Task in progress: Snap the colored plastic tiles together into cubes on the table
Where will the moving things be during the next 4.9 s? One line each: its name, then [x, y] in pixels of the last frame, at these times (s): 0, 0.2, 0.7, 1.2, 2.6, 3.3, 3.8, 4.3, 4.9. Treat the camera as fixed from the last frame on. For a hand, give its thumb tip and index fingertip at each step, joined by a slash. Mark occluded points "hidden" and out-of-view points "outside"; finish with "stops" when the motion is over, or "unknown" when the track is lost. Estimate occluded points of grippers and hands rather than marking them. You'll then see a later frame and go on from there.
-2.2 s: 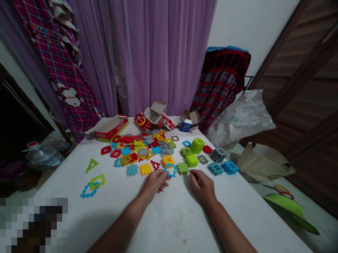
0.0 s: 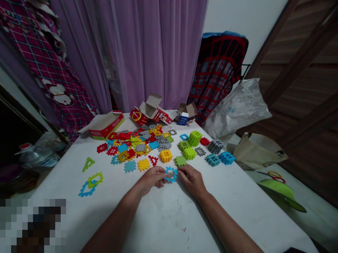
blue square frame tile: [171, 174] [170, 173] [167, 165] [169, 168] [229, 154] stops
lime green square frame tile: [96, 180] [96, 180] [96, 180] [96, 180] [96, 180] [96, 180] [96, 180] [96, 180] [110, 171]
left hand: [170, 175]/[165, 174] [169, 172]/[165, 174] [169, 167]/[165, 169] [170, 171]/[168, 172] [168, 171]/[165, 172] [168, 171]/[165, 172] [168, 172]/[165, 172] [167, 170]/[164, 172] [115, 177]/[113, 168]
right hand: [179, 170]/[177, 172] [181, 169]/[178, 170] [176, 174]/[175, 172] [175, 173]/[175, 169] [235, 158]/[236, 159] [234, 159]/[235, 159] [234, 159]/[235, 159] [242, 164]/[240, 162] [218, 165]/[217, 162]

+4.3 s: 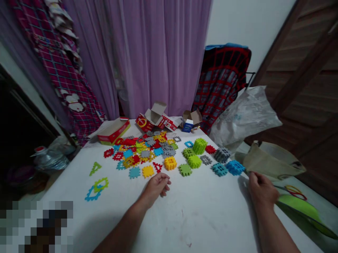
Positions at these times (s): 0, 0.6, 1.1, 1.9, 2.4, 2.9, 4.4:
blue square frame tile: [93, 193] [93, 193] [124, 174] [146, 174] [170, 175] [171, 177] [175, 176]
lime green square frame tile: [101, 185] [115, 176] [124, 171] [101, 172] stops
left hand: [171, 178]/[168, 180] [120, 182]/[117, 174] [124, 176]/[120, 164] [143, 168]/[141, 174] [167, 173]/[165, 173] [168, 174]/[166, 172] [171, 176]/[169, 172]
right hand: [252, 174]/[249, 173] [225, 175]/[224, 171] [226, 176]/[226, 172] [212, 176]/[210, 174] [191, 181]/[188, 181] [183, 184]/[180, 183] [179, 185]/[182, 181]

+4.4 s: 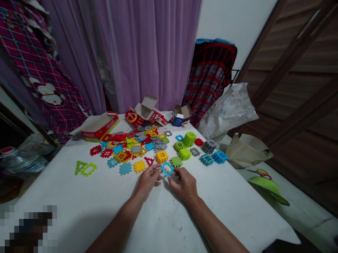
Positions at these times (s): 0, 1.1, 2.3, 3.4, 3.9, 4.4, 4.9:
blue square frame tile: [167, 169] [223, 153] [221, 156] stops
long red plastic piece: [115, 138] [115, 138] [115, 138] [124, 143] [105, 148] [81, 153] [81, 153]
left hand: [163, 169]/[161, 166] [162, 171]/[159, 169] [161, 171]/[159, 169] [120, 147]/[120, 141] [90, 150]/[88, 148] [117, 146]/[116, 144] [142, 137]/[142, 134]
right hand: [171, 177]/[173, 173] [225, 158]/[227, 158] [222, 160]/[222, 158] [190, 171]/[190, 166] unknown

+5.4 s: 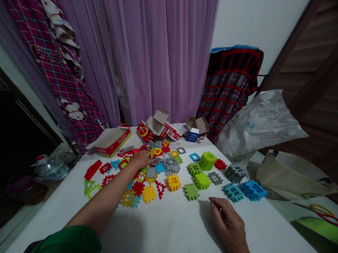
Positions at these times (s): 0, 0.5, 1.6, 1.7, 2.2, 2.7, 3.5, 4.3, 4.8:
gray square frame tile: hidden hidden hidden hidden hidden hidden hidden [174, 166] [183, 168]
gray square lattice tile: hidden hidden hidden hidden hidden hidden hidden [175, 164] [184, 166]
left hand: [152, 160]/[152, 156] [128, 168]/[132, 162] [122, 184]/[119, 168] [125, 185]/[124, 168] [136, 191]/[138, 172] [137, 189]/[142, 178] [141, 190]/[146, 183] stops
right hand: [212, 205]/[209, 201] [213, 207]/[211, 201] [209, 207]/[208, 200] [209, 206]/[207, 199] [195, 207]/[192, 202] [192, 208]/[187, 203] [182, 168]/[180, 167] [174, 164]/[173, 164] [182, 172]/[181, 171]

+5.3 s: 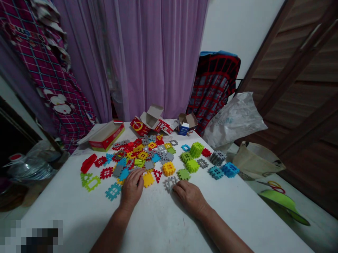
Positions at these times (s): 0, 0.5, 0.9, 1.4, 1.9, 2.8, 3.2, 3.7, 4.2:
gray square lattice tile: [174, 182] [176, 187] [175, 187] [176, 187] [216, 155] [218, 154] stops
blue square frame tile: [186, 148] [186, 148] [186, 148] [186, 148] [186, 148] [185, 144] [182, 143] [183, 140] [185, 137]
right hand: [177, 188]/[174, 190] [173, 194]/[177, 186] [171, 192]/[176, 186] [173, 192]/[177, 184] [213, 160]/[211, 159] [229, 150]/[228, 150] [243, 150]/[242, 150] [248, 149]/[246, 150] [248, 149]/[245, 149]

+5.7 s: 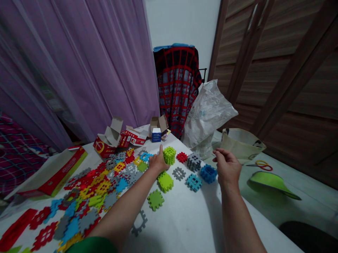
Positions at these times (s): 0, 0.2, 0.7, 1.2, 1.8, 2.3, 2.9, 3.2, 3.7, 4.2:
tall stack of lime green tiles: [170, 155] [168, 154] [167, 152] stops
left hand: [168, 167]/[161, 148] [167, 166]/[159, 146] [166, 164]/[158, 145] [164, 162]/[157, 144] [162, 162]/[155, 142] [163, 161]/[157, 142] [162, 160]/[157, 140] [159, 153]/[170, 139] [157, 152]/[170, 147] [160, 152]/[169, 147]

